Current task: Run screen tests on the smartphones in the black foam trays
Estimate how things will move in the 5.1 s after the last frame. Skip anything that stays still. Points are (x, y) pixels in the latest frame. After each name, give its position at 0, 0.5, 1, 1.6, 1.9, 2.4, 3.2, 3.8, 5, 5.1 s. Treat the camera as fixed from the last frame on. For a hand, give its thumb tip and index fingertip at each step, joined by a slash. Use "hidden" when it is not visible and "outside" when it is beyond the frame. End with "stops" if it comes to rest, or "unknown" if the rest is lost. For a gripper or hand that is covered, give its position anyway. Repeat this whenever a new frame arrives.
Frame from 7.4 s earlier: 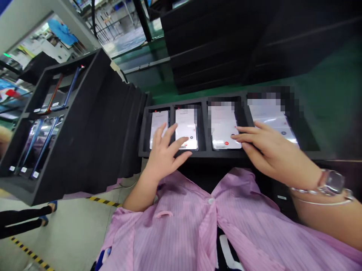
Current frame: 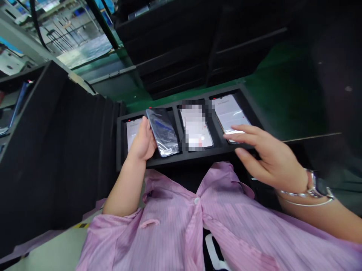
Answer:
left hand: (144, 114)/(163, 115) (174, 166)/(171, 154) (143, 171)/(133, 157) (169, 165)/(164, 151) (168, 162)/(163, 149) (137, 168)/(125, 158) (137, 163)/(130, 155) (138, 162)/(116, 152) (161, 201)/(154, 177) (163, 183)/(157, 162)
right hand: (234, 151)/(223, 138) (208, 155)/(202, 145) (204, 159)/(200, 141) (201, 162)/(191, 150) (239, 149)/(243, 125) (234, 155)/(251, 127) (226, 154)/(250, 123) (223, 153)/(252, 126) unknown

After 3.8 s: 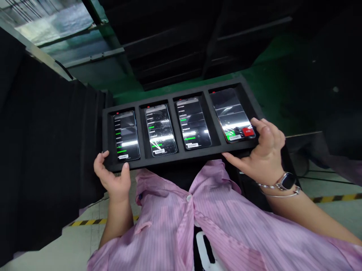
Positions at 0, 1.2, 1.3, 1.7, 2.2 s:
left hand: (128, 163)/(101, 153) (159, 220)/(149, 186) (160, 192)/(152, 166) (166, 168)/(157, 148) (161, 131)/(152, 114)

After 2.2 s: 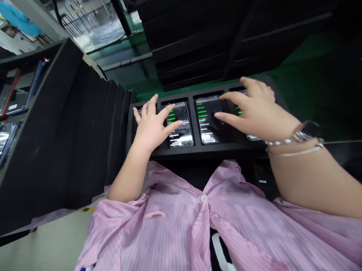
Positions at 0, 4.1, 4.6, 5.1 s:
left hand: (179, 123)/(172, 108) (154, 134)/(149, 128) (156, 134)/(150, 128) (154, 127)/(148, 121)

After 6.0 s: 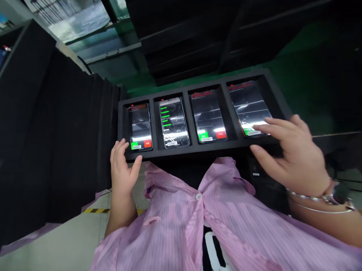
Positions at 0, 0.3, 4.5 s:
blue-edged smartphone: (140, 126) (140, 126) (118, 124)
left hand: (139, 156)/(128, 143) (139, 157)/(133, 147) (109, 126)/(83, 107)
right hand: (250, 146)/(251, 127) (249, 144)/(247, 128) (205, 126)/(199, 100)

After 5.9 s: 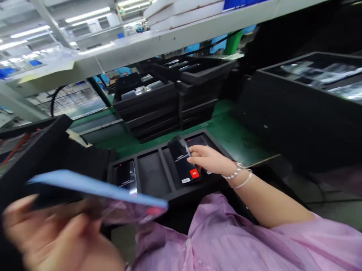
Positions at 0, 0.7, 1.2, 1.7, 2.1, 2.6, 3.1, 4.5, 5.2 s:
blue-edged smartphone: (102, 197) (155, 173) (161, 176) stops
left hand: (113, 198)/(85, 182) (149, 163)/(141, 152) (159, 205)/(156, 192) (130, 219)/(117, 203) (133, 216)/(124, 202) (164, 203)/(154, 186) (159, 183)/(151, 170) (132, 181)/(124, 171) (153, 146)/(151, 145)
right hand: (186, 159)/(187, 157) (200, 172)/(194, 152) (192, 202)/(183, 185) (201, 196)/(194, 174) (214, 191)/(209, 167) (194, 188)/(191, 175) (184, 177)/(185, 162) (191, 138)/(197, 128) (163, 144)/(169, 146)

